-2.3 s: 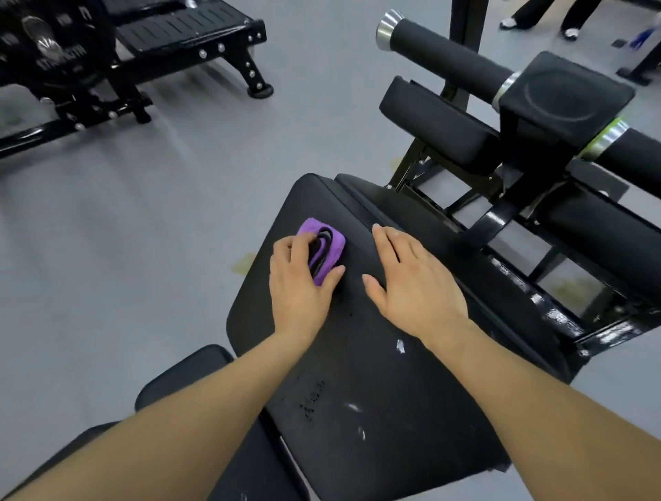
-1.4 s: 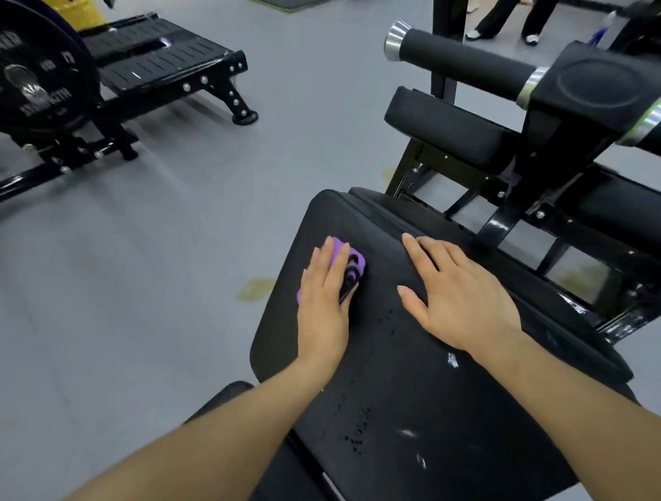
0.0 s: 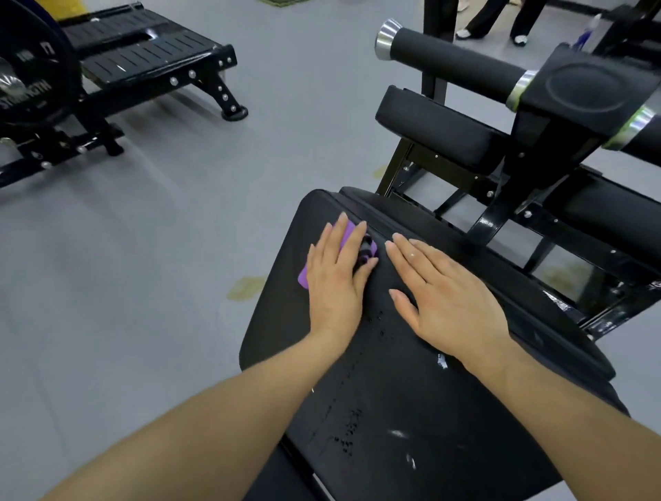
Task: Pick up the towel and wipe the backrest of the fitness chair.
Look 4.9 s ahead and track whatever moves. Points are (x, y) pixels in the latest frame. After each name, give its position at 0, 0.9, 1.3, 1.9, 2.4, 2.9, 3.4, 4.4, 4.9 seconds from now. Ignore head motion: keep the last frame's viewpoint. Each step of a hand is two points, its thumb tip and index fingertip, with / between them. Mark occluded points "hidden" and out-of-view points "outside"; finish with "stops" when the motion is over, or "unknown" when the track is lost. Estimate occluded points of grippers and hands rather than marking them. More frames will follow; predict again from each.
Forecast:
purple towel with black trim: (346, 249) (358, 272) (348, 263) (351, 265) (344, 274) (333, 306) (314, 304) (309, 232) (309, 223)
left hand: (372, 256)/(362, 221) (383, 286)/(378, 249) (371, 270)/(364, 236) (371, 273)/(366, 236) (362, 280)/(354, 246) (351, 312)/(339, 279) (329, 306)/(323, 274) (319, 236)/(314, 208) (320, 224)/(314, 199)
right hand: (396, 285)/(398, 240) (396, 286)/(398, 245) (396, 286)/(398, 243) (399, 283)/(402, 241) (400, 283)/(402, 244) (395, 289)/(395, 254) (359, 301)/(364, 255) (335, 329)/(350, 283) (336, 330)/(351, 283)

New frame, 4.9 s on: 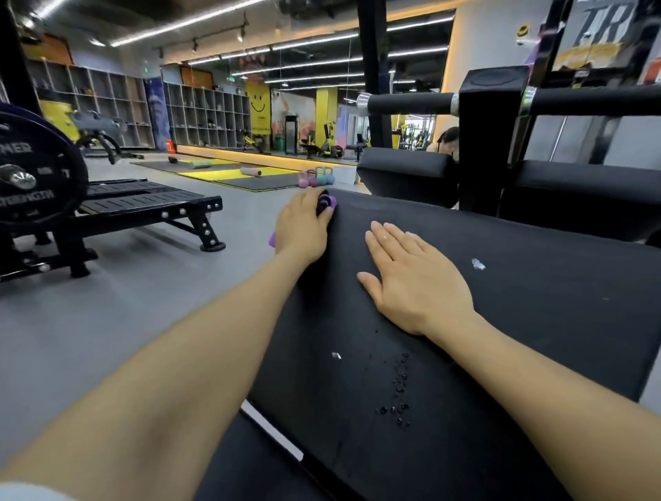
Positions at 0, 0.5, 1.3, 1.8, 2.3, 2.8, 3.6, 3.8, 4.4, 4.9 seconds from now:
purple towel with black trim: (316, 211) (309, 231) (287, 306) (282, 288) (286, 286) (294, 255) (346, 285) (357, 315) (365, 264) (365, 207)
left hand: (328, 204)/(320, 190) (321, 226)/(313, 211) (298, 312)/(293, 280) (295, 290)/(286, 266) (300, 282)/(288, 261) (307, 246)/(296, 231) (361, 293)/(348, 252) (357, 347)/(361, 292) (373, 284)/(373, 244) (370, 214)/(362, 198)
right hand: (360, 266)/(369, 221) (360, 264)/(368, 220) (360, 266)/(369, 222) (360, 268)/(370, 224) (359, 267)/(368, 224) (359, 268)/(368, 223) (418, 279)/(413, 235) (418, 280)/(414, 235) (427, 281)/(413, 237) (423, 281)/(414, 241)

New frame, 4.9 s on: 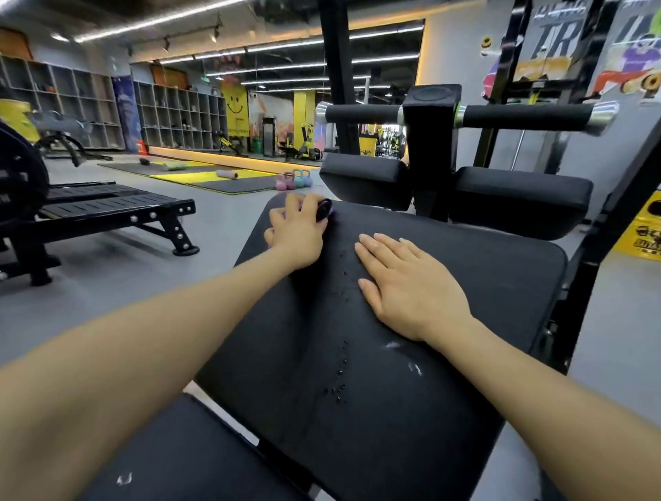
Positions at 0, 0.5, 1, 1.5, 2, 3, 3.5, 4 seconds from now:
purple towel with black trim: (318, 210) (332, 195) (334, 188) (357, 242) (364, 220) (366, 209) stops
left hand: (322, 216)/(316, 202) (338, 201)/(329, 187) (342, 189)/(330, 183) (356, 252)/(356, 217) (362, 229)/(370, 206) (366, 212)/(370, 200) (367, 206)/(370, 200) (361, 210)/(367, 198)
right hand: (362, 275)/(359, 240) (358, 271)/(355, 234) (358, 273)/(355, 232) (422, 273)/(409, 237) (418, 272)/(418, 250) stops

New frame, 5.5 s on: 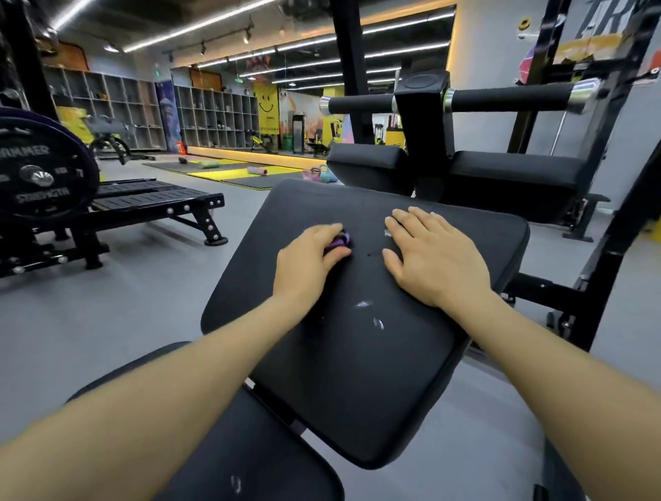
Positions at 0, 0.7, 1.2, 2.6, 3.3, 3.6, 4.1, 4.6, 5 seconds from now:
purple towel with black trim: (337, 243) (314, 312) (301, 316) (352, 205) (384, 177) (404, 225) (419, 224) (426, 210) (424, 192)
left hand: (346, 243)/(341, 222) (323, 318)/(318, 283) (309, 319)/(301, 293) (363, 200)/(356, 192) (389, 173)/(382, 169) (411, 230)/(410, 202) (423, 225)/(424, 200) (430, 212)/(428, 192) (431, 190)/(425, 187)
right hand: (385, 246)/(388, 211) (376, 265)/(388, 222) (370, 278)/(386, 234) (411, 251)/(401, 213) (410, 249)/(406, 211) (434, 239)/(442, 217) (448, 239)/(458, 218) (457, 239)/(467, 219) (461, 240)/(470, 204)

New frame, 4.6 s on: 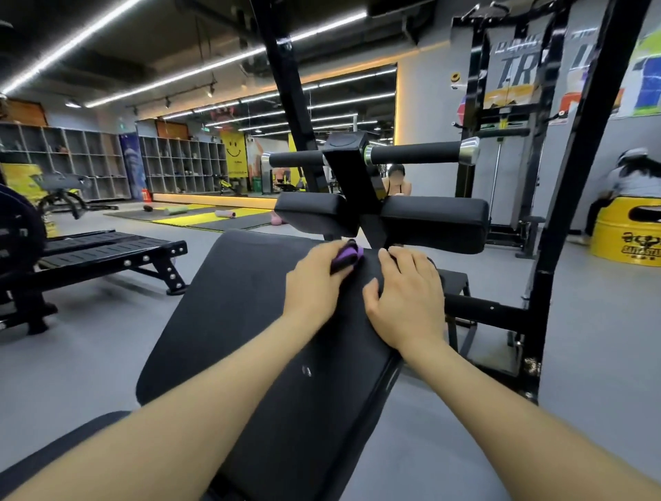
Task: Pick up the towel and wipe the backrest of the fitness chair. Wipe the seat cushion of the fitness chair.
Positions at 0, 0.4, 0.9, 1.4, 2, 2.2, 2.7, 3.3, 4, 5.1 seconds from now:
purple towel with black trim: (347, 256) (347, 239) (392, 239) (409, 254) (384, 244) (381, 283) (351, 275) (346, 292) (377, 289) (337, 249)
left hand: (349, 258)/(348, 239) (351, 237)/(348, 234) (401, 235)/(395, 234) (416, 253)/(416, 244) (386, 242)/(388, 235) (382, 289)/(388, 265) (348, 280)/(351, 255) (348, 295)/(352, 268) (382, 294)/(382, 271) (294, 298)/(295, 276)
right hand: (375, 281)/(386, 261) (375, 282)/(382, 248) (395, 294)/(408, 249) (398, 302)/(424, 249) (395, 302)/(420, 251) (389, 301)/(418, 251) (364, 294)/(397, 246) (362, 297)/(393, 246) (376, 334)/(395, 269) (335, 267)/(327, 245)

